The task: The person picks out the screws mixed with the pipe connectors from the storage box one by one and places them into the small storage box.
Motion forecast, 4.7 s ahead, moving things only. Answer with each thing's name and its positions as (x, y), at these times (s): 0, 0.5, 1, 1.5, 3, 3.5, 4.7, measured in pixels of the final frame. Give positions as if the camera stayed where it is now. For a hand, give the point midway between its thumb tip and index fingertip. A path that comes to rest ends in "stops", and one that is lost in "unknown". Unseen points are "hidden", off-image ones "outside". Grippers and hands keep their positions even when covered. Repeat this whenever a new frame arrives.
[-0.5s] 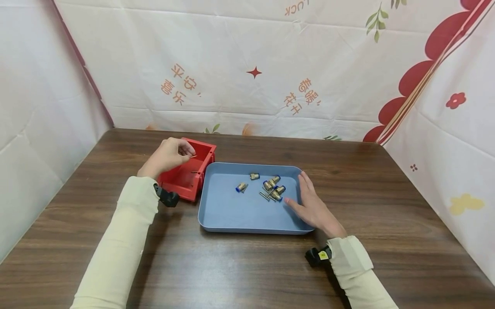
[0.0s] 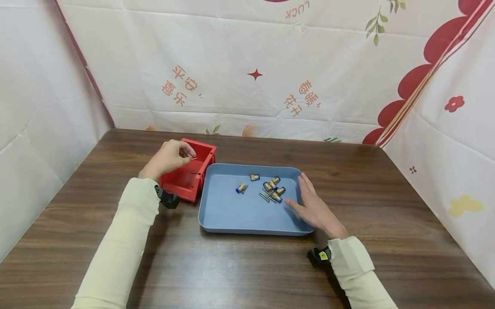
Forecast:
short metal screw: (244, 191) (244, 191) (244, 191) (244, 191) hidden hidden (253, 183)
left hand: (199, 158) (200, 160) (203, 159) (221, 155) (257, 188) (256, 190) (261, 184)

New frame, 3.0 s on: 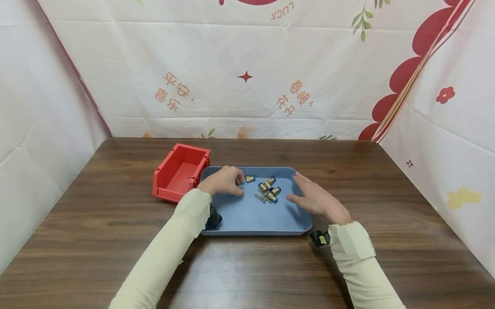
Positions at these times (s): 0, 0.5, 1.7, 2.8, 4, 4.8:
short metal screw: hidden hidden (247, 184) (231, 169) (188, 160) (188, 161)
left hand: (252, 189) (251, 191) (255, 185) (238, 170) (193, 161) (196, 161)

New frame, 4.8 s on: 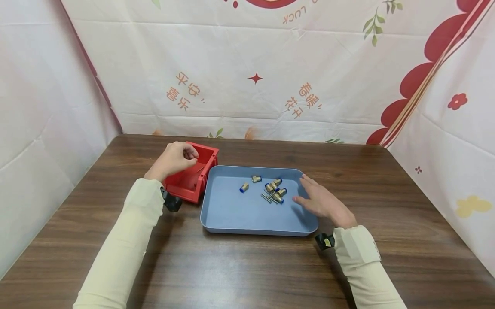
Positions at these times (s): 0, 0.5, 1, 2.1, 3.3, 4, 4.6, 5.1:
long thin metal screw: (266, 198) (266, 198) (266, 198) (266, 198) (267, 198) (267, 197) (264, 189) (252, 178)
left hand: (204, 159) (222, 156) (251, 163) (274, 193) (271, 197) (271, 195) (267, 189) (257, 180)

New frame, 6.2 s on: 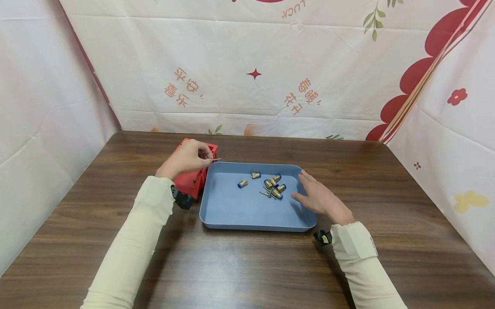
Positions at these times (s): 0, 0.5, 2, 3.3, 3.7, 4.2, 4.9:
long thin metal screw: (217, 160) (198, 157) hidden hidden hidden hidden hidden
left hand: (218, 162) (200, 159) (212, 156) (264, 173) (271, 186) (272, 191) (272, 193)

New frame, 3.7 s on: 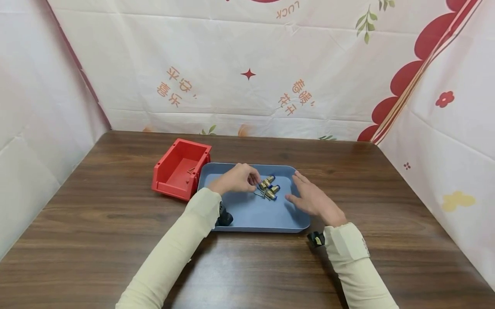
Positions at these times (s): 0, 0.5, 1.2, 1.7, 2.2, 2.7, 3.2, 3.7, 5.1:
long thin metal screw: (259, 195) (259, 195) (260, 195) (260, 194) (258, 188) (257, 185) (253, 182) (246, 175) (200, 155)
left hand: (266, 187) (267, 191) (267, 194) (266, 194) (263, 188) (262, 186) (258, 181) (252, 174) (203, 154)

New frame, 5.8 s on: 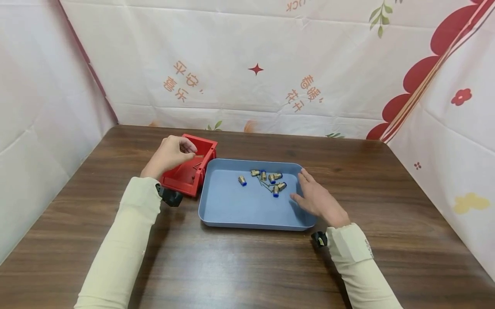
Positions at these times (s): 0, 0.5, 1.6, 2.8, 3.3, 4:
left hand: (201, 153) (204, 153) (261, 164) (269, 178) (268, 177) (265, 182)

